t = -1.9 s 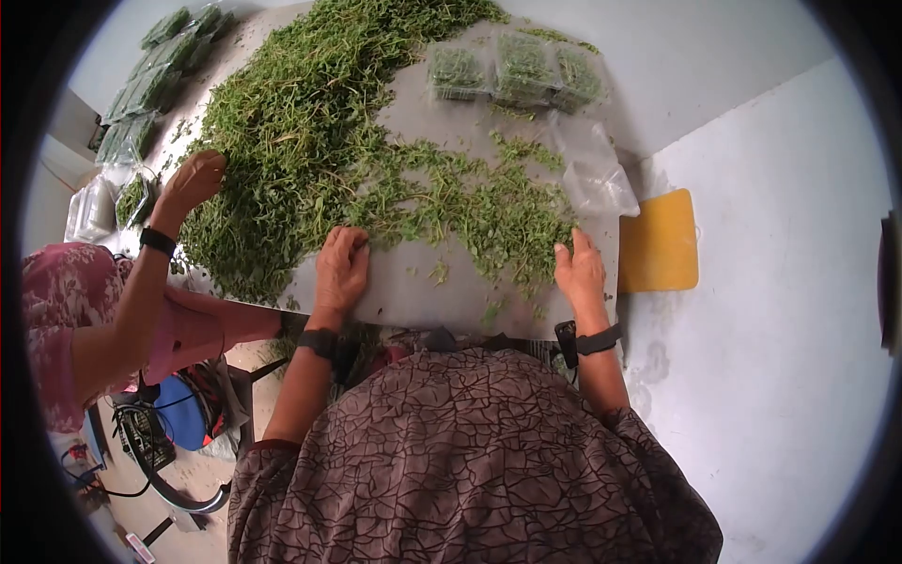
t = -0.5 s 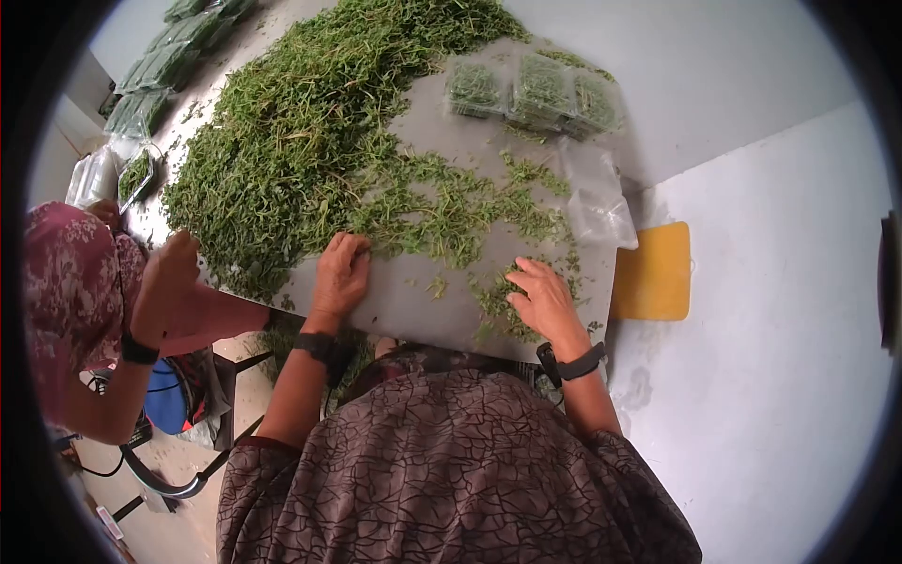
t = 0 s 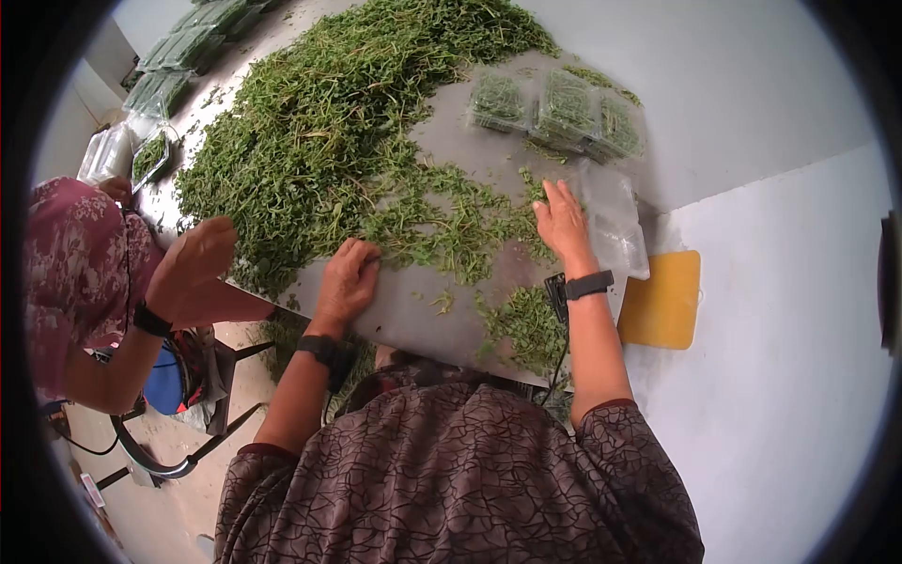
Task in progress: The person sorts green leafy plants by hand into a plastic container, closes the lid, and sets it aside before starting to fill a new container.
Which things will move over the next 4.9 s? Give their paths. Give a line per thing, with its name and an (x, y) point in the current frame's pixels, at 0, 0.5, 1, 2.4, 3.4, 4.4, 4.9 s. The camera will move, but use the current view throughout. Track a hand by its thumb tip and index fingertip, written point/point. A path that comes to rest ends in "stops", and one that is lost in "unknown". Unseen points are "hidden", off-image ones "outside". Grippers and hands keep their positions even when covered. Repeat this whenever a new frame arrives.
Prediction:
clear plastic clamshell container: (615, 219) (615, 219) (615, 219) (615, 219) (615, 219) (616, 225) (567, 244)
clear plastic clamshell container: (615, 219) (615, 219) (615, 219) (615, 219) (615, 219) (616, 225) (567, 244)
loose leaf scraps: (527, 324) (527, 324) (532, 345) hidden (579, 396) hidden hidden
right hand: (535, 206)/(544, 181) (496, 235)/(493, 207) (511, 343)/(506, 314) (546, 270)/(558, 242) (535, 399)/(545, 384) (583, 272)/(589, 268) (530, 298)/(534, 287)

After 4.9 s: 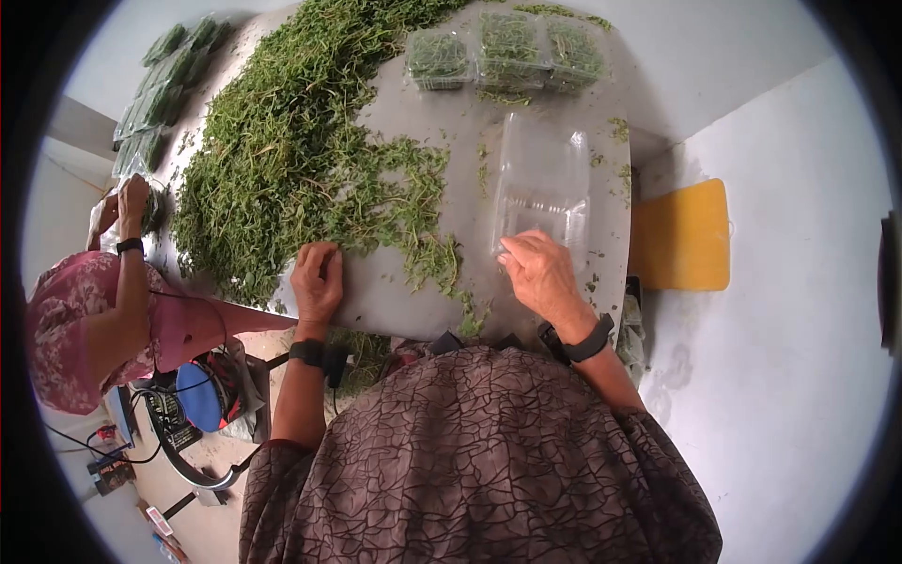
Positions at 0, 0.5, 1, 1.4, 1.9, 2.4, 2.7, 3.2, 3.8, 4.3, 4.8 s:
clear plastic clamshell container: (543, 190) (532, 194) (514, 205) (509, 207) (504, 208) (505, 209) (504, 211) (499, 212) (494, 209) (490, 220) (511, 222)
clear plastic clamshell container: (543, 190) (532, 194) (514, 205) (509, 207) (504, 208) (505, 209) (504, 211) (499, 212) (494, 209) (490, 220) (511, 222)
left hand: (334, 255)/(333, 249) (401, 254)/(405, 245) (479, 260)/(467, 218) (473, 272)/(468, 221) (467, 278)/(465, 231) (467, 279)/(466, 237) (464, 281)/(468, 236) (457, 276)/(463, 251) (453, 281)/(461, 251) (449, 285)/(460, 251) (446, 280)/(460, 249)
right hand: (503, 258)/(505, 246) (513, 257)/(512, 245) (495, 278)/(498, 270) (489, 278)/(491, 268) (482, 280)/(485, 272) (482, 277)/(489, 271) (480, 278)/(486, 275) (473, 287)/(482, 281) (482, 290)/(487, 291) (523, 259)/(522, 230) (562, 279)/(550, 288)

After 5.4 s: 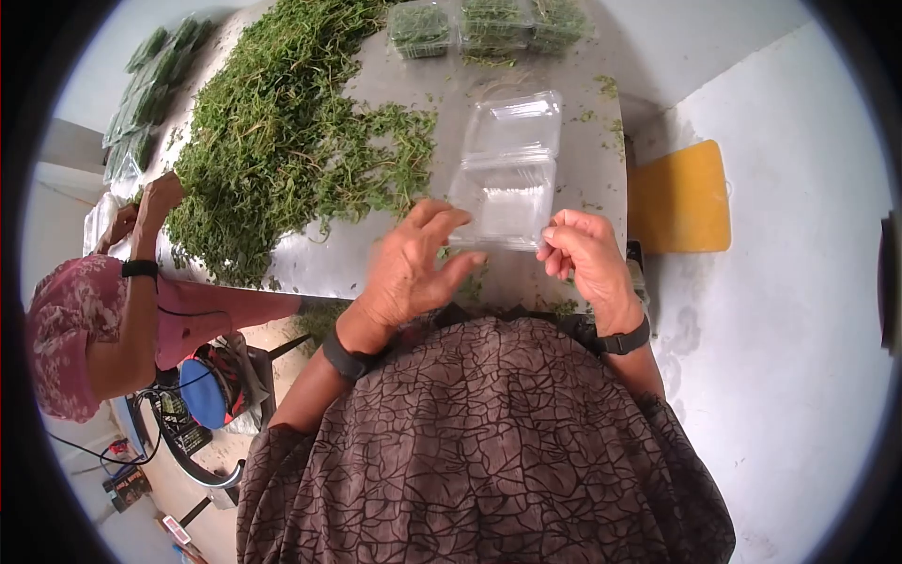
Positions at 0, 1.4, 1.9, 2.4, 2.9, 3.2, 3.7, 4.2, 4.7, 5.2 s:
clear plastic clamshell container: (507, 166) (512, 168) (508, 171) (450, 146) (427, 145) (437, 170) (437, 170) (432, 174) (430, 165) (429, 163)
clear plastic clamshell container: (507, 166) (513, 168) (513, 175) (518, 170) (540, 142) (536, 113) stops
left hand: (468, 252)/(460, 208) (478, 253)/(489, 234) (473, 240)/(482, 228) (413, 209)/(412, 194) (377, 233)/(369, 212) (381, 248)/(382, 225) (384, 250)/(390, 219) (381, 249)/(385, 220) (386, 246)/(388, 220) (386, 244)/(387, 222)
right hand: (549, 231)/(545, 241) (504, 241)/(510, 256) (521, 250)/(530, 258) (557, 240)/(565, 249) (571, 206)/(565, 211) (568, 161)/(559, 163) (557, 173)/(529, 186) (554, 172)/(527, 186) (565, 164)/(535, 178) (548, 150)/(538, 167)

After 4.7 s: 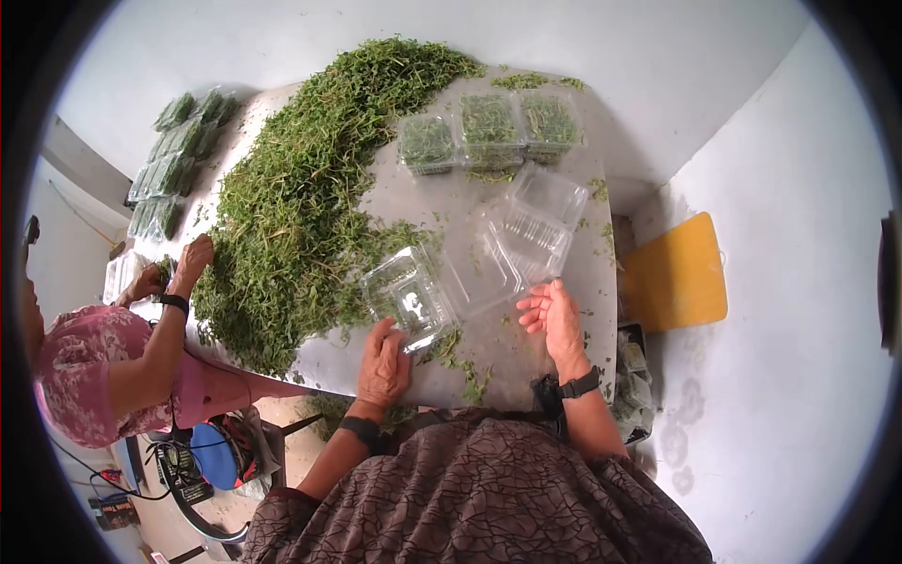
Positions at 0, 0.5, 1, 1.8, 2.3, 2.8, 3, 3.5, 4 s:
clear plastic clamshell container: (438, 283) (438, 283) (426, 284) (508, 309) (507, 320) (507, 326) stops
clear plastic clamshell container: (537, 226) (528, 228) (529, 219) (533, 207) stops
bunch of leafy greens: hidden hidden hidden hidden (286, 243) (305, 239) (319, 246) (362, 283) (362, 283)
left hand: (400, 354)/(402, 333) (400, 353)/(401, 336) (401, 352)/(400, 337) (378, 350)/(368, 322) (311, 247)/(276, 199) (310, 246)/(284, 205) (300, 246)/(300, 222) (328, 220)/(308, 176) (331, 195)/(311, 150)
right hand: (556, 280)/(531, 292) (542, 268)/(533, 283) (548, 247)/(532, 263) (536, 325)/(523, 329) (535, 333)/(526, 336) (529, 333)/(521, 340) stops

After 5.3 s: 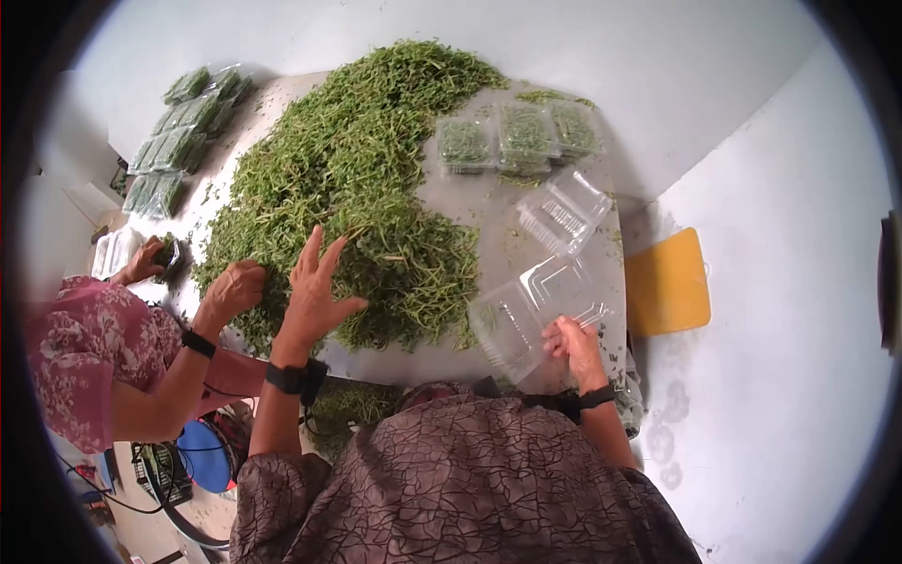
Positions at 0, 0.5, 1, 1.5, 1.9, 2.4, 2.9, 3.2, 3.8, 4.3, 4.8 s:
clear plastic clamshell container: (536, 319) (545, 261) (552, 252) (588, 291) (588, 320) (583, 331) (595, 328) (599, 323) (603, 323) (603, 326) (605, 331)
bunch of leafy greens: (402, 271) (402, 271) (404, 275) (448, 261) (451, 271) (473, 268) (502, 291) (502, 286) (513, 272) (521, 266) (527, 274)
left hand: (357, 306)/(345, 240) (362, 327)/(327, 277) (397, 316)/(360, 268) (476, 334)/(454, 280) (402, 298)/(363, 251) (447, 277)/(410, 252) (459, 373)/(454, 305) (479, 373)/(489, 333) (468, 289)/(458, 256) (483, 297)/(478, 277) (496, 290)/(487, 266)
right hand: (562, 317)/(553, 323) (579, 256)/(566, 262) (585, 248)/(575, 256) (616, 285)/(592, 290) (626, 322)/(602, 324) (614, 323)/(594, 330) (627, 326)/(608, 326) (627, 323)/(607, 320) (631, 326)/(613, 321) (630, 328)/(618, 327) (632, 327)/(620, 330)

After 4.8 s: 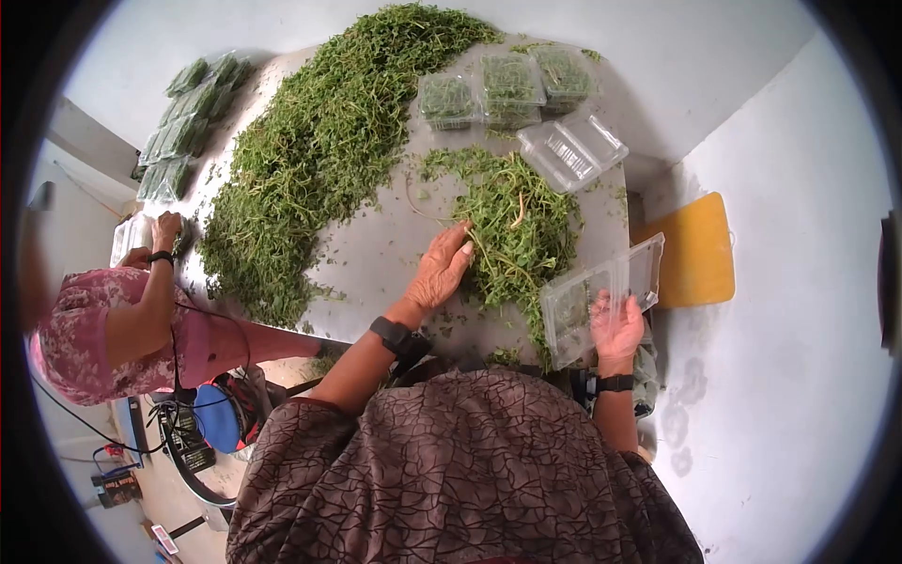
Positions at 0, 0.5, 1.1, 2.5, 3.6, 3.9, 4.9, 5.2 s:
clear plastic clamshell container: (603, 299) (602, 304) (390, 282) (386, 258) (395, 255) (396, 256) (388, 256) (388, 257)
pale dry stem: (520, 211) (520, 211) hidden (524, 222) (606, 331) (623, 366) hidden hidden
left hand: (470, 248)/(465, 223) (412, 278)/(428, 250) (362, 298)/(369, 276) (371, 287)/(367, 263) (370, 285)/(369, 263) (369, 284)/(367, 261) (381, 292)/(368, 267) (380, 291)/(368, 265)
right hand: (636, 297)/(620, 298) (656, 276)/(629, 283) (412, 247)/(433, 267) (515, 209)/(533, 214) (624, 307)/(616, 308) (630, 361)/(623, 363) (555, 328)/(560, 315) (556, 324)/(567, 317)

